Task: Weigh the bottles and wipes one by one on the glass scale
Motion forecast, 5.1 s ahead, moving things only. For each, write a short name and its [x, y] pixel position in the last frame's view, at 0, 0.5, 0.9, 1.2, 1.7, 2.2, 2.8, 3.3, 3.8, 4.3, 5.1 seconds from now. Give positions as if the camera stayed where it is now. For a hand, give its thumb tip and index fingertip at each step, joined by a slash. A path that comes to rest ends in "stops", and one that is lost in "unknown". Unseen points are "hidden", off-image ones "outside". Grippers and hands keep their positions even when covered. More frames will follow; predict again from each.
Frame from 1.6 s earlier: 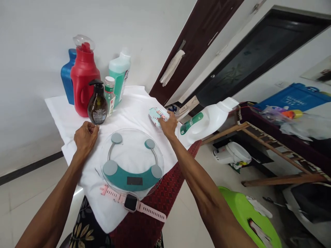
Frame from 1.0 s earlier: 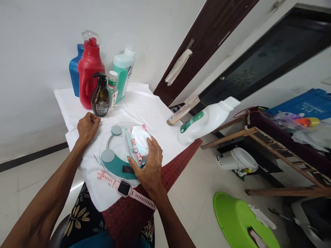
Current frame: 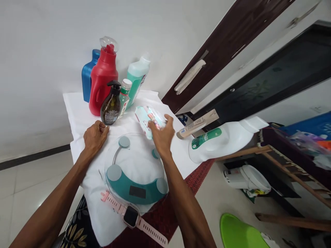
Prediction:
pink and blue wipes pack: [148, 120] [139, 107] [141, 113] stops
beige lotion tube: [198, 125] [198, 125] [198, 125] [203, 121] [200, 131] [165, 146] [163, 141] [142, 101] [135, 104] stops
white detergent jug with green label: [226, 140] [226, 140] [226, 140] [226, 140] [226, 140] [226, 140] [226, 140] [226, 140] [226, 140] [229, 139] [267, 157]
left hand: [107, 128]/[104, 129] [110, 127]/[104, 128] [110, 127]/[104, 128] [110, 127]/[104, 128] [108, 128]/[104, 128] [106, 130]/[104, 128] [106, 129]/[105, 129] [107, 129]/[105, 129] [108, 127]/[104, 128] [113, 125]/[105, 128] [108, 128]/[104, 129]
right hand: [151, 122]/[163, 115] [133, 109]/[149, 106] [188, 123]/[212, 120] [195, 122]/[202, 122] [185, 134]/[185, 133] [149, 157]/[152, 148] [156, 154]/[157, 151] [137, 108]/[139, 113] [138, 118]/[147, 110] [227, 139]/[241, 148] [281, 173]/[267, 194]

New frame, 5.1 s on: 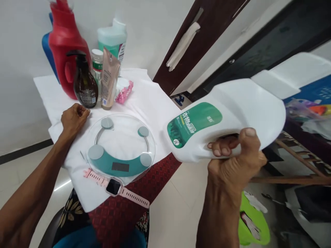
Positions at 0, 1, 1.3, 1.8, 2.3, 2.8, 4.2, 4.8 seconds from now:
beige lotion tube: [109, 79] [109, 79] [109, 79] [109, 79] [109, 79] [109, 79] [132, 124] [132, 117]
white detergent jug with green label: [235, 116] [149, 116] [147, 114] [168, 81] [148, 76] [144, 73] stops
left hand: [88, 112]/[85, 114] [87, 114]/[86, 114] [87, 114]/[86, 115] [88, 113]/[86, 115] [89, 113]/[87, 116] [88, 113]/[87, 116] [87, 115]/[85, 115] [66, 145]/[61, 138]
right hand: [243, 128]/[230, 151] [188, 147]/[169, 143] [141, 132]/[144, 150] [172, 78]/[175, 97] [150, 69]/[148, 80] [137, 75]/[152, 75] [120, 139]/[131, 127] [110, 143]/[121, 133]

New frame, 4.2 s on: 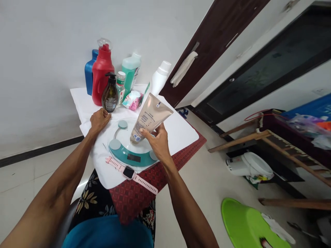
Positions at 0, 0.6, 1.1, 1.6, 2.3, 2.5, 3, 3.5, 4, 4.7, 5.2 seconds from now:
beige lotion tube: [150, 118] [147, 113] [185, 117] [202, 116] [203, 120] stops
dark pump bottle: [110, 96] [110, 96] [110, 96] [110, 96] [110, 96] [110, 96] [109, 98] [131, 108] [142, 126] [143, 124] [183, 109]
left hand: [109, 116]/[108, 116] [99, 132]/[95, 128] [114, 169]/[91, 154] unknown
right hand: [140, 128]/[147, 122] [129, 135]/[137, 129] [162, 134]/[167, 131] [186, 126]/[191, 127] unknown

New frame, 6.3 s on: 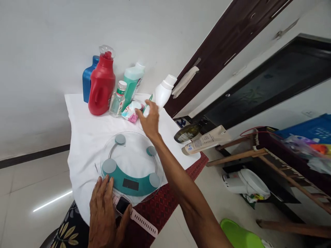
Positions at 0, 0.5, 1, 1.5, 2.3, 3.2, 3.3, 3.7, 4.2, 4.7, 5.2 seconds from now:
pink and blue wipes pack: [132, 112] [132, 112] [132, 112] [132, 112] [132, 112] [132, 112] [132, 112] [132, 112] [133, 108] [132, 113] [137, 148]
small clear bottle with white cap: [118, 99] [117, 101] [134, 107] [151, 150] [154, 147] [187, 135] stops
right hand: [137, 108]/[143, 100] [114, 88]/[122, 88] [138, 93]/[144, 96] [150, 138]/[157, 137] [150, 140]/[154, 136] [188, 128]/[194, 128] [189, 128]/[198, 127] [142, 116]/[145, 109] [123, 110]/[134, 103] [130, 111]/[137, 105] [141, 153]/[146, 138]

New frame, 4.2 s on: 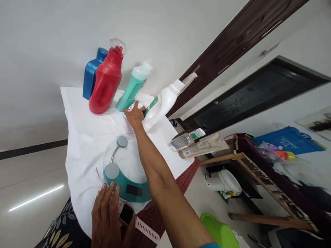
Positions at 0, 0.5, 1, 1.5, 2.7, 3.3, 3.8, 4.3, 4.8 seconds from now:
pink and blue wipes pack: [134, 109] [134, 114] [142, 154] [146, 160] [178, 156] [179, 156] [190, 161] stops
white detergent jug with green label: [163, 104] [163, 104] [163, 104] [163, 104] [163, 104] [163, 104] [162, 104] [163, 108] [183, 122]
left hand: [132, 208]/[117, 186] [129, 210]/[115, 189] [130, 211]/[117, 188] [129, 211]/[116, 187] [133, 211]/[119, 184] [131, 212]/[118, 187] [130, 210]/[116, 188] [123, 204]/[116, 187] [126, 207]/[115, 188]
right hand: [124, 110]/[136, 103] [133, 112]/[139, 106] [147, 160]/[151, 143] [165, 183]/[169, 172] [182, 161]/[187, 154] [183, 159]/[187, 151] [156, 104]/[165, 108] [163, 104]/[165, 111] [192, 124]/[191, 137]

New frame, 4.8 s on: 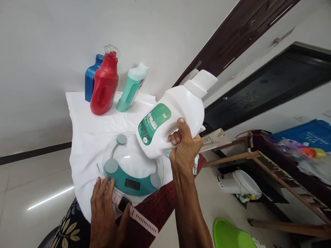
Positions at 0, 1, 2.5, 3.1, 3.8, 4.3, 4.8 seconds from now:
white detergent jug with green label: [173, 116] [163, 139] [195, 111] [192, 113] stops
translucent jug of green liquid: [132, 87] [132, 87] [132, 87] [132, 87] [142, 92] [158, 126] [156, 134]
left hand: [124, 198]/[112, 179] [139, 206]/[127, 175] [190, 108]/[186, 118] [142, 85]/[129, 71] [151, 80]/[135, 91] [170, 125]/[150, 133] [163, 152]/[148, 152]
right hand: [180, 117]/[182, 130] [184, 181]/[170, 189] [174, 182]/[167, 195] [178, 181]/[169, 194] [176, 178]/[168, 191] stops

